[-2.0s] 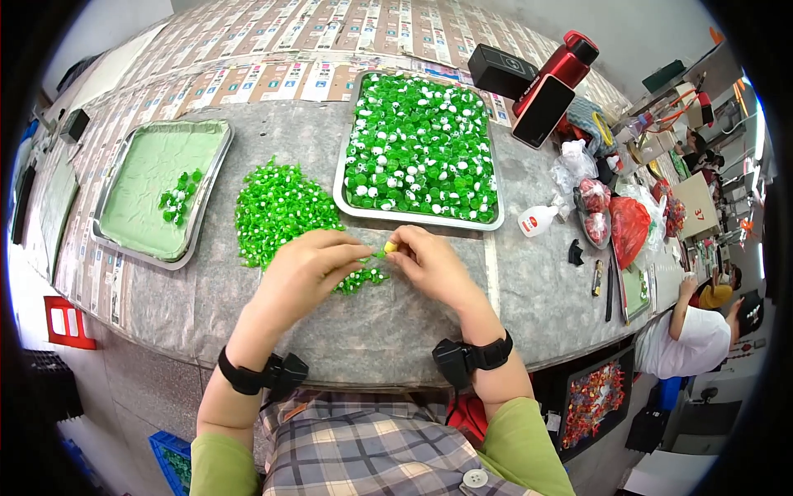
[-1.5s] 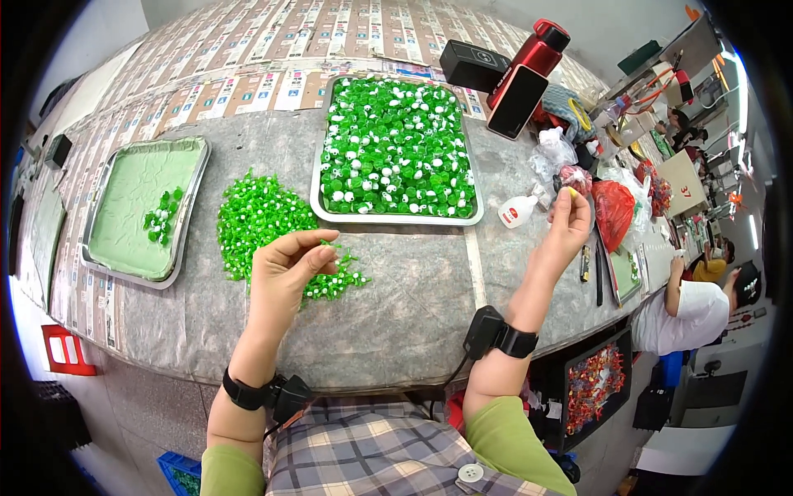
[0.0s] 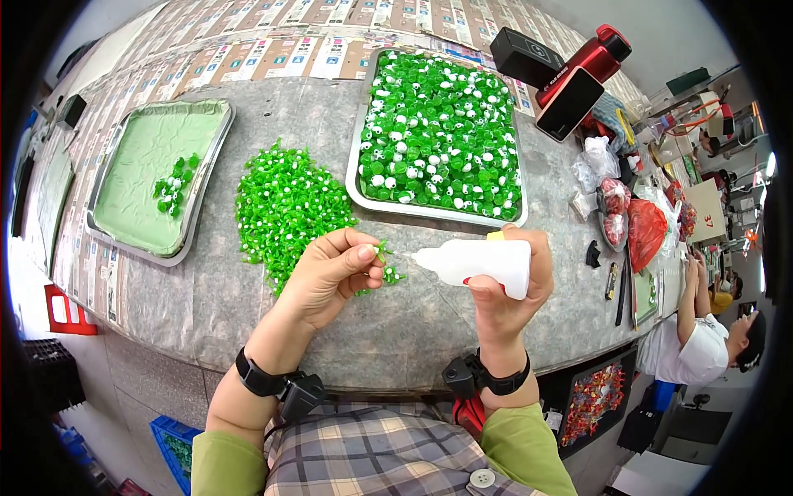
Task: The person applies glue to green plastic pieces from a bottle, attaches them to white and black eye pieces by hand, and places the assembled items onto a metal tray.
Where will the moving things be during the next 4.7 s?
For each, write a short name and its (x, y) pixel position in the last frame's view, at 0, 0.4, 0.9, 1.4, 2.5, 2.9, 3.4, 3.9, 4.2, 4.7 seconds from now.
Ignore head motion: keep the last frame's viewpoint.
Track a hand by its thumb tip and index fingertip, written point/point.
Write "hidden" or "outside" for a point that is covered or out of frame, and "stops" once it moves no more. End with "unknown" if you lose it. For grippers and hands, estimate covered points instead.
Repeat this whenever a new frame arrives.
white glue bottle: (477, 264) (474, 262) (486, 259) (480, 260) (562, 218) stops
small green plastic piece: (382, 249) (382, 249) (381, 248) (379, 248) (372, 237) (370, 233) (384, 256) stops
green, white and black eye piece: hidden hidden hidden hidden hidden hidden (412, 238) (400, 252) stops
left hand: (366, 247)/(372, 246) (366, 246)/(371, 250) (366, 244)/(369, 250) (365, 244)/(369, 236) (360, 237)/(362, 232) (357, 232)/(363, 230) (370, 250)/(373, 249) (372, 254)/(378, 251) (370, 252)/(379, 250) (366, 248)/(374, 244)
right hand: (455, 286)/(497, 243) (452, 283)/(491, 240) (473, 279)/(506, 238) (463, 279)/(495, 238) (580, 211)/(602, 205) (433, 192)/(438, 183) (424, 234)/(412, 218) (405, 247)/(407, 247) (403, 248)/(406, 253) (410, 254)/(398, 244)

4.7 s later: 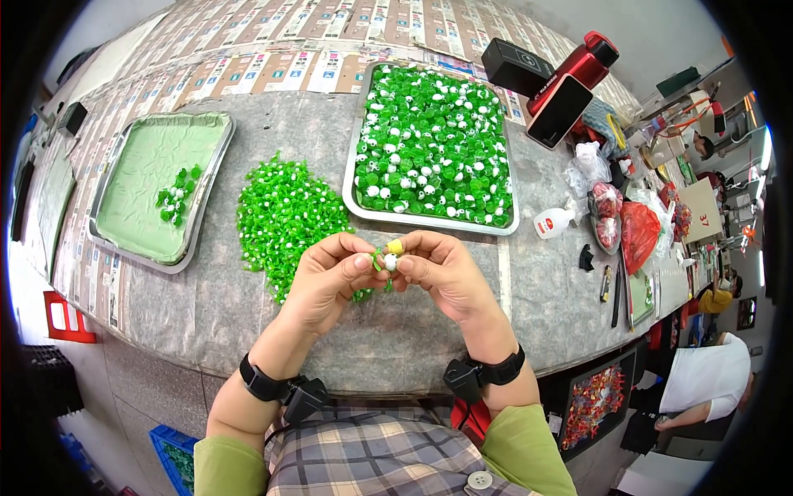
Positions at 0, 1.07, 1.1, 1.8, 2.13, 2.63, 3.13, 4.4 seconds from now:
white glue bottle: (553, 222) (553, 222) (553, 222) (553, 222) (553, 222) (553, 222) (553, 222) (468, 274)
small green plastic piece: hidden hidden hidden hidden hidden (399, 271) (361, 245) (379, 267)
left hand: (362, 255)/(370, 251) (375, 264)/(372, 258) (376, 265)/(372, 259) (379, 267)/(373, 261) (197, 194)/(194, 194) (368, 272)/(371, 251) (356, 250)/(364, 235) (366, 266)/(369, 263)
right hand: (404, 260)/(393, 250) (400, 264)/(393, 248) (402, 263)/(393, 246) (399, 260)/(386, 245) (405, 286)/(413, 270) (413, 279)/(421, 267) (583, 219)/(596, 216) (456, 300)/(494, 254)

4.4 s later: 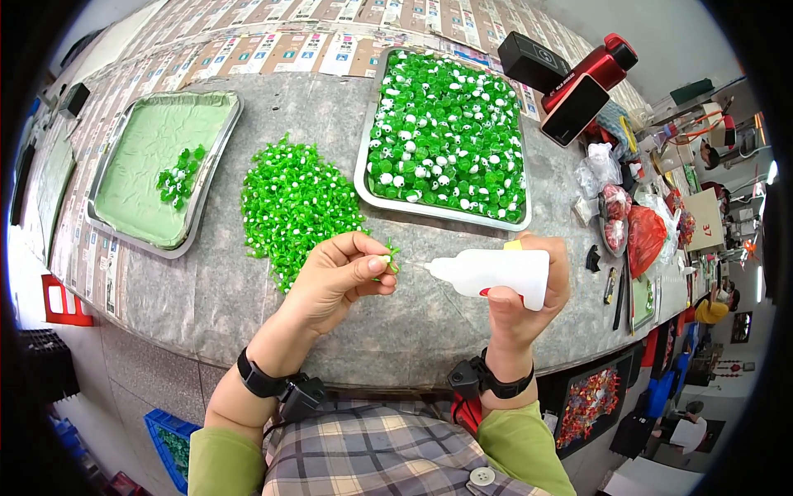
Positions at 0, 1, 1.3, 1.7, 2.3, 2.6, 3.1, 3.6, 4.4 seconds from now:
white glue bottle: (492, 273) (512, 273) (495, 269) (499, 266) (566, 224) stops
small green plastic piece: (392, 259) (393, 255) (388, 253) (386, 252) (378, 242) (374, 242) (380, 246) (391, 258) (394, 256)
green, white and black eye piece: hidden hidden hidden hidden hidden hidden (431, 191) (405, 259) (402, 259)
left hand: (378, 257)/(381, 255) (378, 256)/(381, 252) (377, 256)/(376, 244) (377, 255)/(376, 242) (367, 246)/(367, 235) (362, 245)/(363, 233) (367, 245)/(372, 237) (379, 256)/(385, 248) (385, 265)/(383, 256)
right hand: (477, 299)/(515, 253) (505, 294)/(529, 251) (495, 289)/(517, 251) (504, 282)/(527, 244) (560, 223)/(574, 211) (525, 191)/(532, 176) (433, 202)/(442, 188) (411, 269)/(406, 246) (415, 261)/(407, 245)

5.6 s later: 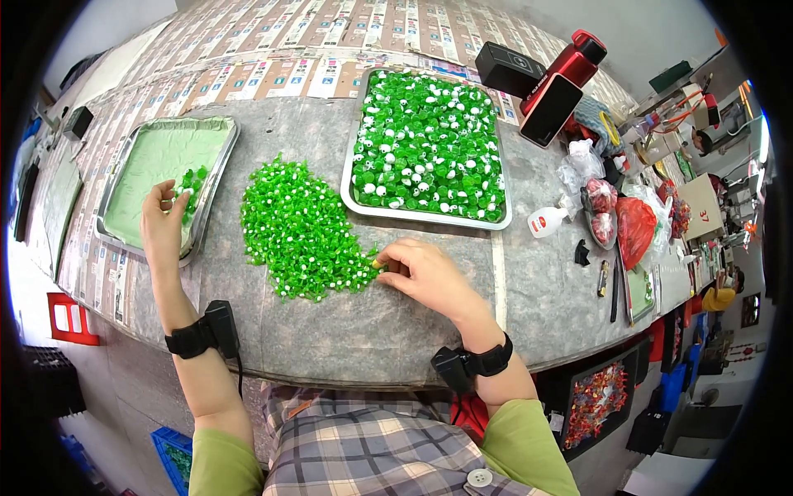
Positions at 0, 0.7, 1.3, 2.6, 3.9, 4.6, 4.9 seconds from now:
white glue bottle: (545, 221) (545, 221) (545, 221) (493, 227) (468, 253) stops
small green plastic piece: hidden (402, 254) (390, 251) (371, 249) stops
left hand: (185, 192)/(178, 187) (388, 266)/(374, 249) (380, 257)/(384, 250) (359, 248)/(364, 243) (359, 249)/(364, 250) (360, 248)/(360, 238) (361, 248)/(362, 237)
right hand: (386, 275)/(390, 264) (409, 252)/(397, 235) (401, 260)/(403, 253) (498, 242)/(513, 208) (458, 268)/(489, 233) (455, 271)/(482, 237) (468, 262)/(492, 232)

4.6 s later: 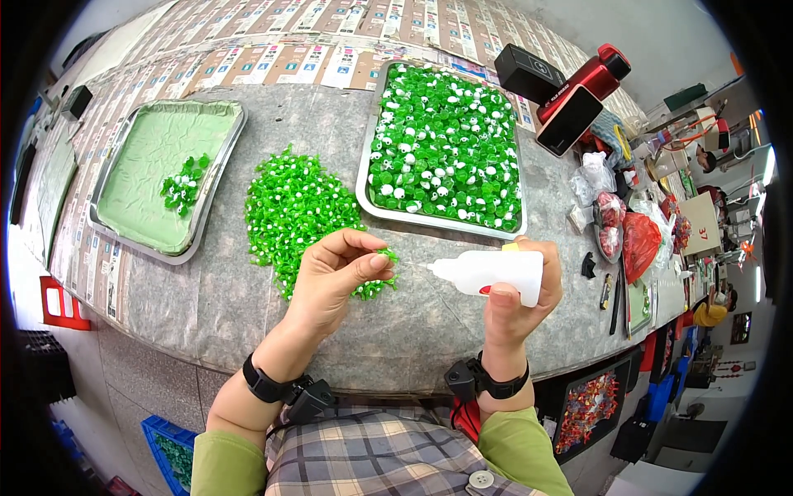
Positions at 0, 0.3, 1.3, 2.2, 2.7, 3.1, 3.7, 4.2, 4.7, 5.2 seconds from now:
white glue bottle: (491, 273) (495, 270) (562, 243) stops
small green plastic piece: (388, 255) (389, 255) (373, 241) (395, 263) (396, 259) (397, 265) (396, 263) hidden hidden hidden
left hand: (378, 256)/(378, 245) (379, 257)/(381, 244) (364, 242)/(367, 233) (385, 261)/(390, 253) (383, 258)/(384, 250) (391, 274)/(389, 265) (391, 271)/(387, 262) (172, 186)/(165, 184) (416, 302)/(431, 278) (374, 249)/(370, 245)
right hand: (487, 292)/(511, 254) (501, 284)/(521, 250) (469, 211)/(472, 200) (417, 267)/(409, 250) (421, 268)/(420, 248) (416, 272)/(412, 252) (411, 263)/(400, 249) (392, 287)/(401, 270) (425, 283)/(419, 273) (606, 231)/(617, 231)

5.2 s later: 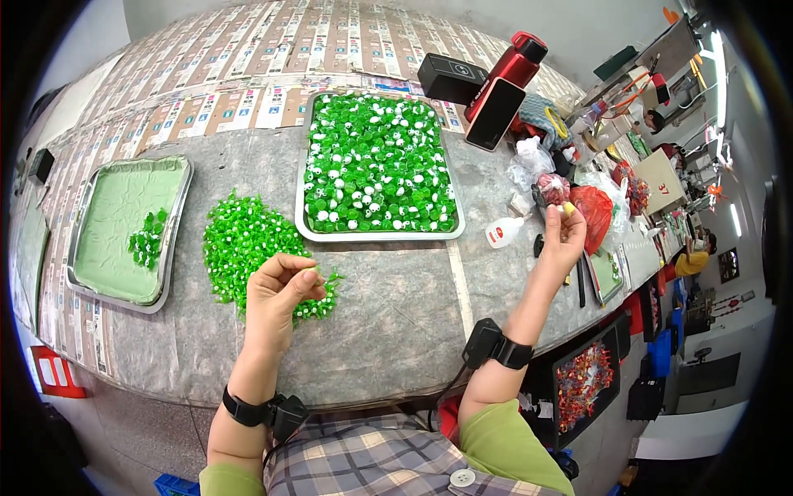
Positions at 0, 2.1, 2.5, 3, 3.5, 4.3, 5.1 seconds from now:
white glue bottle: (503, 231) (423, 276) (424, 279) (410, 276) (514, 202) (505, 232) (505, 232)
left hand: (313, 271)/(311, 268) (318, 279)/(323, 280) (321, 279)/(322, 275) (319, 278)/(317, 268) (312, 274)/(312, 266) (315, 270)/(318, 264) (318, 276)/(321, 268)
right hand: (543, 210)/(556, 207) (407, 297)/(436, 258) (421, 295)/(440, 260) (404, 292)/(429, 259) (509, 206)/(521, 192) (381, 215)/(388, 204) (355, 282)/(351, 263)

